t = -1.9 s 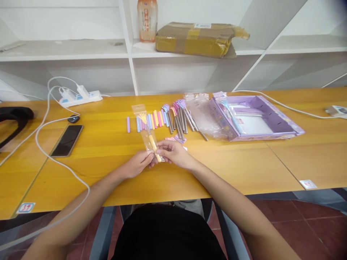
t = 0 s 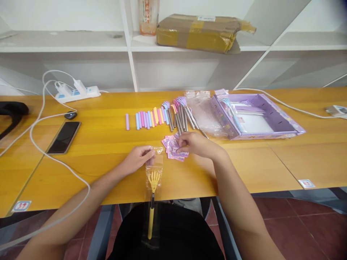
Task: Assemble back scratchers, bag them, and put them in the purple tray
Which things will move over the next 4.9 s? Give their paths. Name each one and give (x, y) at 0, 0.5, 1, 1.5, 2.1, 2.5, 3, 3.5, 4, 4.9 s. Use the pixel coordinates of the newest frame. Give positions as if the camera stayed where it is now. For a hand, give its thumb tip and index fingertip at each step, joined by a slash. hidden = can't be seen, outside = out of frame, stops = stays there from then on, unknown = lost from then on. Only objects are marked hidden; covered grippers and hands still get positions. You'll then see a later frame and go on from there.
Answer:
pink label card: (175, 142) (168, 143) (160, 150) (160, 150) (160, 155) (160, 158) (160, 163) (158, 163) (157, 164) (155, 166)
left hand: (157, 151)/(152, 160) (158, 153)/(154, 161) (161, 162)/(161, 156) (160, 164)/(160, 152) (159, 158)/(160, 151) (158, 155)/(159, 148) (158, 155)/(159, 150) (155, 153)/(159, 150) (159, 157)/(164, 150) (160, 158)/(164, 153)
right hand: (178, 151)/(183, 149) (168, 144)/(171, 147) (160, 151)/(163, 151) (161, 153)/(161, 147) (163, 158)/(155, 151) (161, 154)/(155, 148) (160, 151)/(157, 149) (160, 149)/(158, 148) (159, 151)/(158, 149) (157, 154)/(154, 153)

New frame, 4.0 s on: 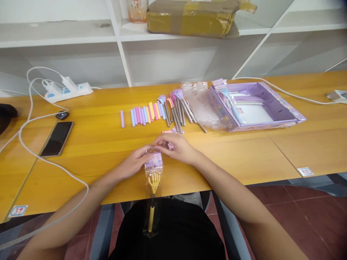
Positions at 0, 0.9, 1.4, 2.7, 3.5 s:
yellow back scratcher in clear bag: (153, 196) (152, 196) (151, 196) (154, 195) (166, 126)
pink label card: (153, 161) (152, 164) (151, 162) (155, 161) (151, 91)
left hand: (155, 154)/(161, 147) (157, 155)/(162, 150) (159, 169)/(163, 157) (153, 187)/(158, 178) (145, 143)/(149, 145)
right hand: (155, 148)/(154, 147) (153, 152)/(150, 151) (155, 148)/(153, 147) (156, 165)/(172, 166) (163, 138)/(168, 137)

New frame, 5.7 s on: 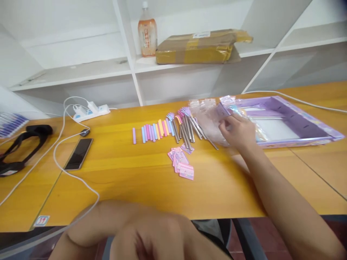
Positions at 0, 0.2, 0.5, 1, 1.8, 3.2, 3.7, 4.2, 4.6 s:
purple handle grip: (134, 136) (134, 136) (134, 136) (134, 136) (136, 140) (155, 151) (157, 151) stops
telescopic rod with purple claw: (196, 125) (196, 125) (196, 125) (196, 126) (204, 111) (185, 140) stops
right hand: (222, 122)/(220, 123) (220, 124)/(217, 125) (218, 126)/(209, 127) (201, 131)/(201, 129) (198, 117)/(200, 122) (184, 136)/(188, 143) (183, 138)/(187, 142) (184, 139)/(186, 142) (183, 142)/(185, 143)

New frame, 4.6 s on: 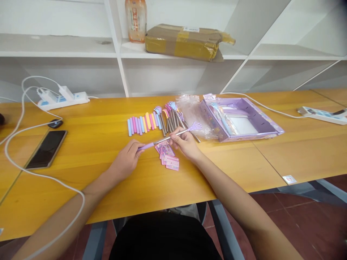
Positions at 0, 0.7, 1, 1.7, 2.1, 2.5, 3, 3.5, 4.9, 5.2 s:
purple handle grip: (145, 147) (144, 146) (145, 147) (147, 149) (147, 150) (149, 151) (150, 153) (150, 153) (137, 141) (136, 152)
telescopic rod with purple claw: (173, 136) (172, 136) (173, 137) (173, 141) (172, 141) (172, 144) (171, 146) (170, 147) (162, 136) (161, 148)
left hand: (142, 150)/(145, 147) (142, 148)/(145, 146) (142, 149)/(145, 147) (145, 151)/(148, 148) (145, 151)/(149, 149) (146, 153)/(151, 151) (148, 155)/(153, 151) (148, 156)/(153, 152) (138, 143)/(139, 142) (138, 156)/(137, 152)
right hand: (171, 135)/(172, 137) (191, 121)/(176, 127) (193, 122)/(176, 130) (191, 125)/(174, 134) (189, 128)/(171, 137) (188, 131)/(169, 141) (185, 134)/(165, 143) (184, 135)/(162, 144) (172, 135)/(170, 129) (176, 147)/(171, 147)

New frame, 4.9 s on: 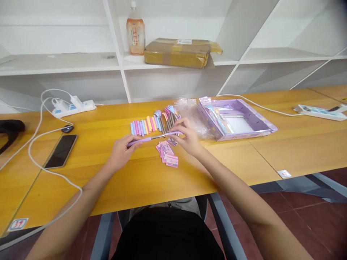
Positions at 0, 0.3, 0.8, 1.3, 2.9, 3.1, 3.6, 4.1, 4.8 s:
purple handle grip: (139, 142) (139, 151) (129, 163) (126, 164) (95, 175) (109, 175) (124, 176) (138, 176) (89, 178)
telescopic rod with purple claw: (162, 136) (161, 147) (157, 158) (156, 159) (169, 162) (165, 164) (157, 173) (156, 173) (163, 166)
left hand: (141, 143)/(142, 143) (141, 154)/(140, 151) (151, 165)/(150, 159) (149, 162)/(148, 163) (105, 173)/(100, 177) (115, 174)/(113, 174) unknown
right hand: (170, 134)/(168, 130) (174, 145)/(170, 146) (169, 158)/(164, 155) (165, 160)/(163, 159) (235, 154)/(227, 150) (214, 158)/(206, 153) (167, 173)/(166, 174) (165, 173)/(166, 174) (226, 156)/(224, 155)

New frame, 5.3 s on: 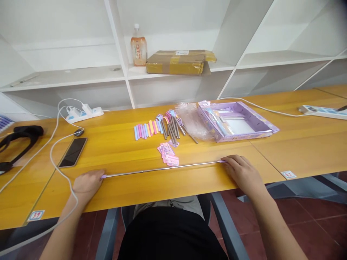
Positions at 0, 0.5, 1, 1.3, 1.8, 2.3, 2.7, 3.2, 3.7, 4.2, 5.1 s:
purple handle grip: (96, 178) (117, 179) (131, 180) (139, 180) (139, 178) (99, 185) (102, 184) (101, 184) (129, 185) (139, 185) (139, 184)
telescopic rod with purple claw: (164, 168) (167, 171) (160, 177) (157, 179) (158, 177) (168, 173) (170, 173) (169, 174) (166, 179) (157, 184) (158, 183)
left hand: (102, 174)/(100, 180) (122, 177)/(121, 180) unknown
right hand: (227, 164)/(221, 160) (210, 168)/(202, 165) (173, 177)/(166, 176) (168, 179)/(164, 177) (169, 178)/(166, 177) (230, 166)/(226, 163) (232, 165)/(231, 162) (232, 165)/(230, 164) (196, 176)/(192, 177) (168, 182)/(169, 184) (168, 181)/(168, 184)

